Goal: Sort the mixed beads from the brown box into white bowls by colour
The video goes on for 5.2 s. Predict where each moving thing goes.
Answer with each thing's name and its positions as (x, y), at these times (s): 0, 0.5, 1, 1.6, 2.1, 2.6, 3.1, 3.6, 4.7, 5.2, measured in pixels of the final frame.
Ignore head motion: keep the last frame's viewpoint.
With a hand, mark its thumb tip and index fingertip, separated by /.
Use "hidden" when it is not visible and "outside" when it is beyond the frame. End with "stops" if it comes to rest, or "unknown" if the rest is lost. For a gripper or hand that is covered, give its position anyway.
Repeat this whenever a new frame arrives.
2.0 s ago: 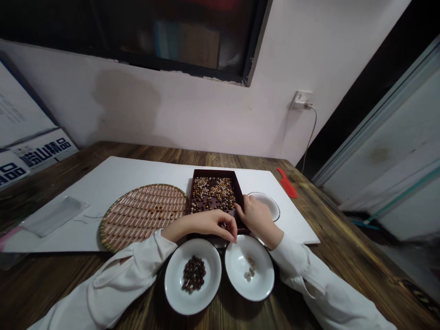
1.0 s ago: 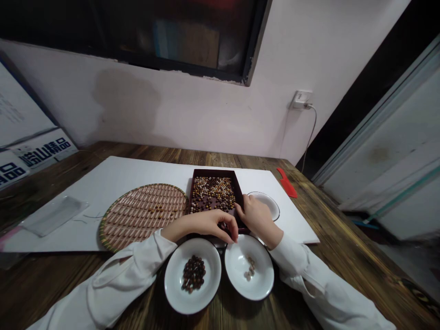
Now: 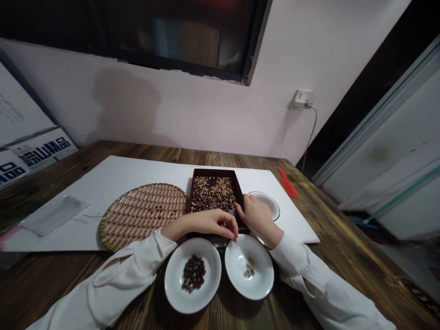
small handful of mixed beads: hidden hidden hidden hidden hidden hidden hidden hidden (224, 226) (222, 208)
left hand: (236, 239)/(237, 240) (239, 233)/(238, 236) (225, 215)/(227, 216) (217, 208)/(213, 204) (219, 207)/(210, 212) (229, 219)/(213, 230) (235, 215)/(221, 231) (232, 221)/(225, 233) (230, 226)/(229, 229) (230, 205)/(228, 209)

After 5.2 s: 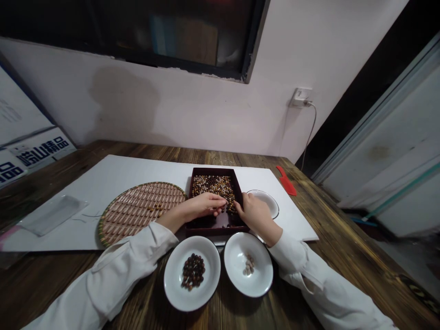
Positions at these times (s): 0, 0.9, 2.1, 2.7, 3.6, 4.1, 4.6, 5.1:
small handful of mixed beads: (221, 206) (213, 199) (220, 196) (219, 219) (215, 226) (217, 230) (215, 232) (214, 234)
left hand: (229, 203)/(227, 207) (223, 192)/(216, 194) (223, 194)/(221, 200) (221, 218)/(219, 220) (215, 226)/(214, 227) (216, 232)/(217, 232) (214, 236)/(216, 236) (212, 237)/(214, 238)

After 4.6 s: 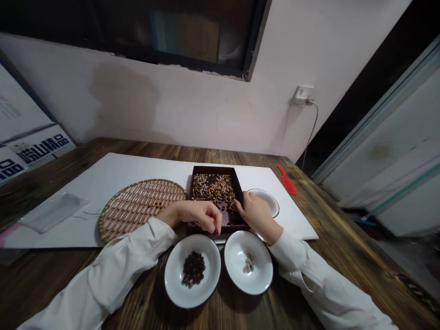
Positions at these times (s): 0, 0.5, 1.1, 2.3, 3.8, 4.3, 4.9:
small handful of mixed beads: (216, 230) (215, 232) (214, 234) (219, 219) (220, 216) stops
left hand: (215, 234)/(216, 234) (213, 235)/(214, 236) (211, 237)/(214, 237) (221, 215)/(218, 229) (214, 223)/(224, 222) (216, 223)/(225, 222) (222, 221)/(224, 222)

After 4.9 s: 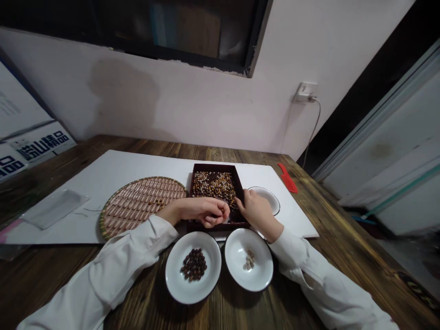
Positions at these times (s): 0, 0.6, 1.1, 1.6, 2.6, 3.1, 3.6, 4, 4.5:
small handful of mixed beads: (222, 213) (222, 212) (221, 213) (221, 211) (203, 185) (196, 182) (192, 181) stops
left hand: (223, 219)/(225, 219) (224, 214)/(225, 215) (223, 215)/(227, 217) (221, 213)/(226, 212) (205, 181)/(205, 178) (198, 180)/(197, 178) (195, 178)/(194, 179) stops

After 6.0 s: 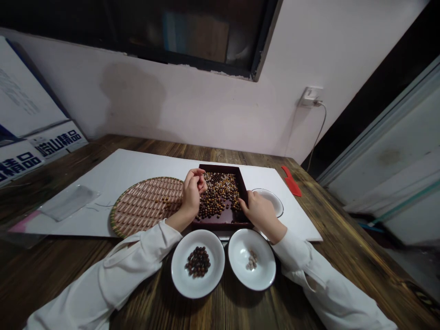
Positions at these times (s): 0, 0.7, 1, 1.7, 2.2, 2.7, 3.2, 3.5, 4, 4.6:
left hand: (202, 179)/(203, 173) (200, 187)/(200, 176) (202, 185)/(201, 175) (204, 184)/(204, 178) (206, 185)/(205, 177) (208, 183)/(205, 178) (208, 180)/(204, 177) (206, 176)/(202, 173) (204, 169)/(205, 174) (205, 165)/(205, 178)

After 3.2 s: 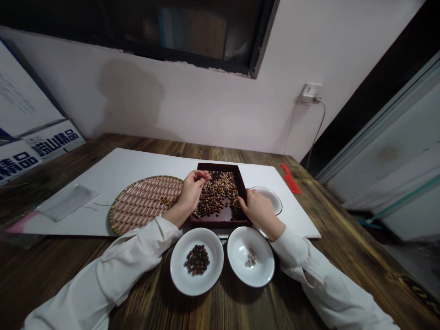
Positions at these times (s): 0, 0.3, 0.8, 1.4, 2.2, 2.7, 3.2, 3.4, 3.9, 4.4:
small handful of mixed beads: (205, 179) (205, 178) (202, 179) (201, 181) (210, 183) (217, 192) (220, 209) (222, 214) (221, 217) (219, 220)
left hand: (207, 179)/(203, 175) (204, 174)/(200, 172) (203, 167)/(204, 173) (203, 164)/(204, 176) (217, 173)/(215, 179) (227, 186)/(219, 193) (225, 208)/(216, 211) (224, 215)/(214, 217) (226, 213)/(217, 227) (228, 209)/(219, 230)

